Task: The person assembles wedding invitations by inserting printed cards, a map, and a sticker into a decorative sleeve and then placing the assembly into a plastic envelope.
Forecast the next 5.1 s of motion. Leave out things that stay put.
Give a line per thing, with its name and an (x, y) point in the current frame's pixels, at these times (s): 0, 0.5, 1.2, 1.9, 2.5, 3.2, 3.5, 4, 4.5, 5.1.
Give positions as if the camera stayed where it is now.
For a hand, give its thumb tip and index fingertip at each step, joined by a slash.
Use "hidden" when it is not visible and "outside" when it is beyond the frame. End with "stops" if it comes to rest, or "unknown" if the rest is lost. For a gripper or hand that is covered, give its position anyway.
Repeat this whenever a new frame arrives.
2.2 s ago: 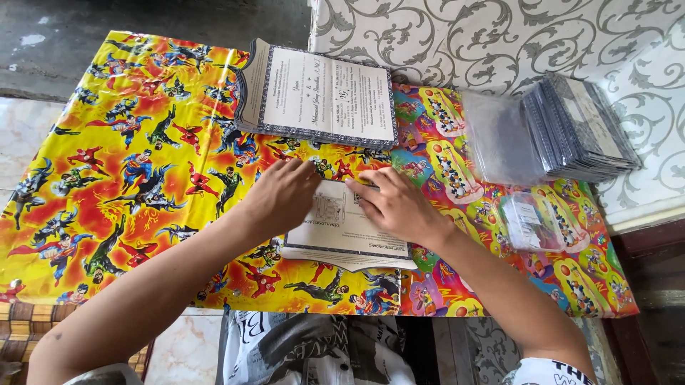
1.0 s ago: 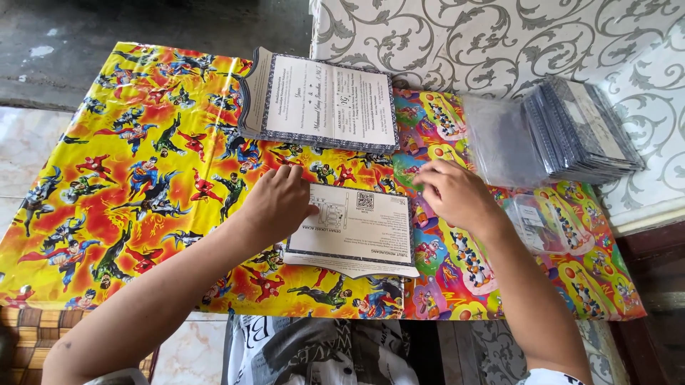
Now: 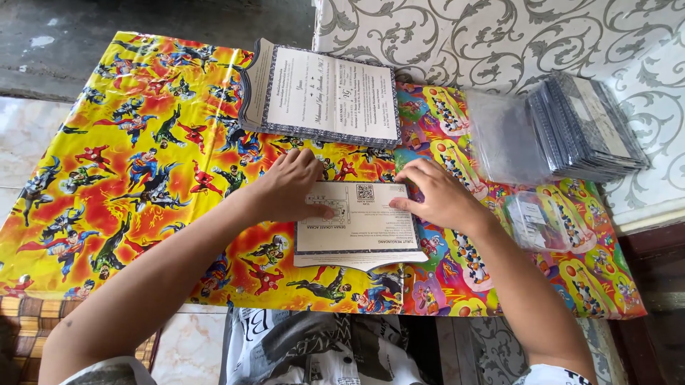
navy and cream folded invitation card: (359, 224) (379, 164) (361, 199) (360, 205) (359, 210) (367, 210) (368, 214) (373, 172) stops
left hand: (335, 217)/(314, 179) (333, 194)/(316, 186) (341, 244)/(349, 240) (319, 253)/(329, 252) (322, 249)/(325, 251) (316, 197)/(313, 146) (319, 192)/(319, 139) (330, 187)/(321, 133) (324, 181)/(324, 124) (329, 171)/(327, 137)
right hand: (389, 201)/(399, 182) (432, 193)/(449, 200) (366, 246)/(352, 242) (417, 252)/(406, 255) (434, 216)/(432, 222) (404, 204)/(407, 157) (410, 195)/(410, 156) (429, 170)/(442, 139) (423, 180)/(434, 136) (429, 180)/(435, 152)

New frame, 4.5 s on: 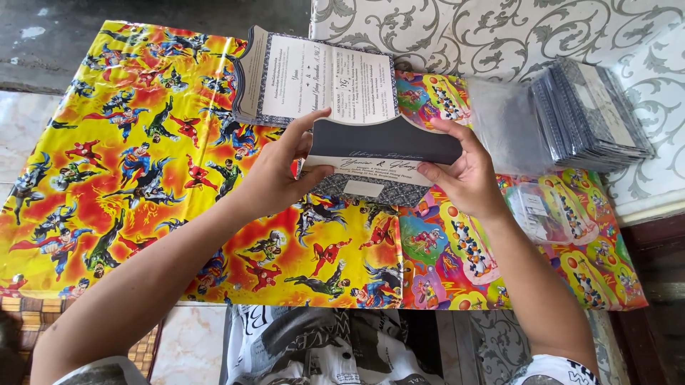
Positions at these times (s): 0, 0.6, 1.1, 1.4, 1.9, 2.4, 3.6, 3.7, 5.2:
navy and cream folded invitation card: (375, 163) (376, 162) (363, 192) (363, 189) (355, 211) stops
left hand: (321, 173)/(320, 113) (326, 163)/(323, 127) (324, 164)/(317, 144) (324, 170)/(324, 150) (321, 189)/(316, 181) (328, 193)/(330, 180) (341, 203)/(332, 178) (341, 203)/(330, 180) (354, 211)/(320, 183)
right hand: (423, 171)/(435, 126) (429, 172)/(436, 142) (416, 162)/(417, 152) (415, 169)/(417, 146) (398, 181)/(393, 174) (371, 192)/(360, 181) (357, 191)/(353, 184) (364, 189)/(360, 184) (345, 206)/(341, 183)

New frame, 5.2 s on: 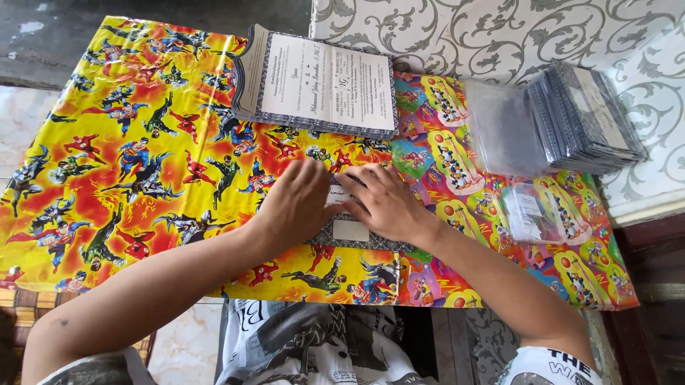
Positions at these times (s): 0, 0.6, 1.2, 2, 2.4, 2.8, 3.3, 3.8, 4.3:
left hand: (351, 209)/(317, 181) (347, 215)/(322, 186) (346, 215)/(326, 185) (344, 211)/(326, 179) (332, 207)/(290, 185) (331, 208)/(287, 188) (331, 206)/(288, 188) (349, 207)/(328, 174) (349, 210)/(327, 175)
right hand: (341, 204)/(338, 181) (376, 194)/(371, 184) (392, 184)/(399, 180) (369, 189)/(364, 183) (394, 187)/(396, 190) (409, 187)/(415, 191) (345, 196)/(339, 178) (348, 199)/(342, 185) (382, 189)/(375, 183)

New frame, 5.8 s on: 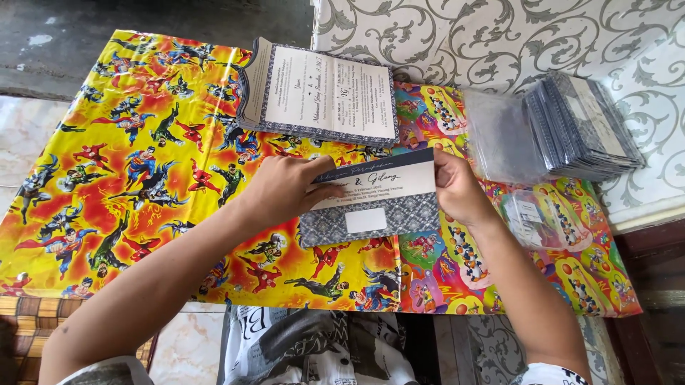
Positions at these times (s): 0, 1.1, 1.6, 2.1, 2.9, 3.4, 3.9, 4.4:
navy and cream folded invitation card: (367, 198) (359, 199) (366, 202) (373, 236) (362, 203) (364, 220) stops
left hand: (343, 193)/(328, 175) (332, 194)/(333, 161) (336, 196)/(331, 191) (344, 208)/(360, 200) (308, 144)/(324, 148) (330, 188)/(340, 189) (330, 198)/(340, 196) (328, 201)/(336, 193)
right hand: (412, 189)/(410, 157) (415, 193)/(403, 190) (440, 173)/(443, 159) (357, 237)/(355, 182) (409, 218)/(389, 191) (381, 200)/(380, 182) (360, 209)/(363, 193) (385, 192)/(389, 189)

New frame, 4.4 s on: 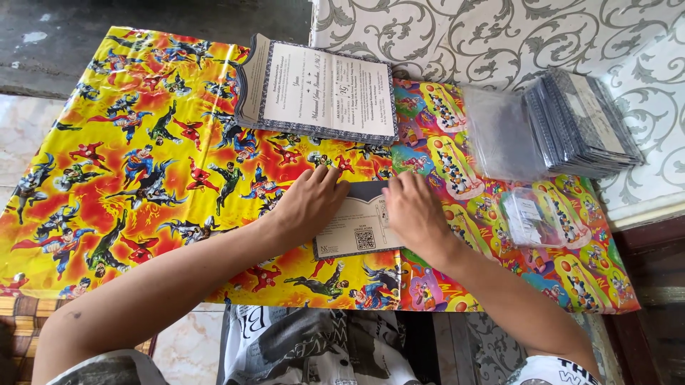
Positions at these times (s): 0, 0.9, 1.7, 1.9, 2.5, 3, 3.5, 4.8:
navy and cream folded invitation card: (369, 218) (371, 217) (374, 217) (374, 218) (373, 217) (373, 217) (373, 218) (286, 192)
left hand: (329, 198)/(337, 190) (323, 196)/(345, 188) (314, 198)/(322, 198) (313, 196)/(317, 197) (327, 198)/(335, 191) (308, 201)/(316, 196) (309, 202)/(318, 196) (258, 169)/(258, 145)
right hand: (386, 189)/(390, 186) (392, 188)/(391, 188) (387, 184)/(388, 186) (408, 181)/(413, 189) (353, 203)/(351, 189) (410, 184)/(416, 183) (382, 190)/(375, 187) (470, 162)/(487, 154)

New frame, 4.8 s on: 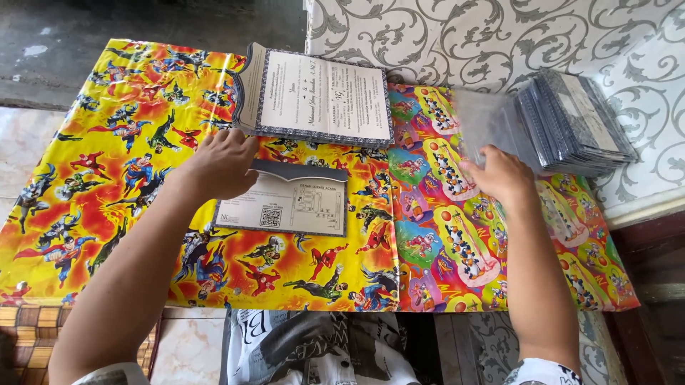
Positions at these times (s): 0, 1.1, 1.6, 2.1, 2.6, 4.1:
navy and cream folded invitation card: (283, 198) (255, 193) stops
clear plastic envelope: (495, 134) (382, 179) (370, 159) (368, 158) (360, 152) (359, 156)
left hand: (254, 175)/(254, 152) (331, 191)/(330, 172) (303, 140)/(304, 142) (299, 134)/(299, 137) (285, 126)/(286, 126) (284, 123)/(284, 123)
right hand: (464, 163)/(481, 155) (470, 192)/(464, 183) (449, 154)/(440, 153) (435, 152)/(439, 123) (424, 159)/(433, 124) (415, 161)/(419, 142)

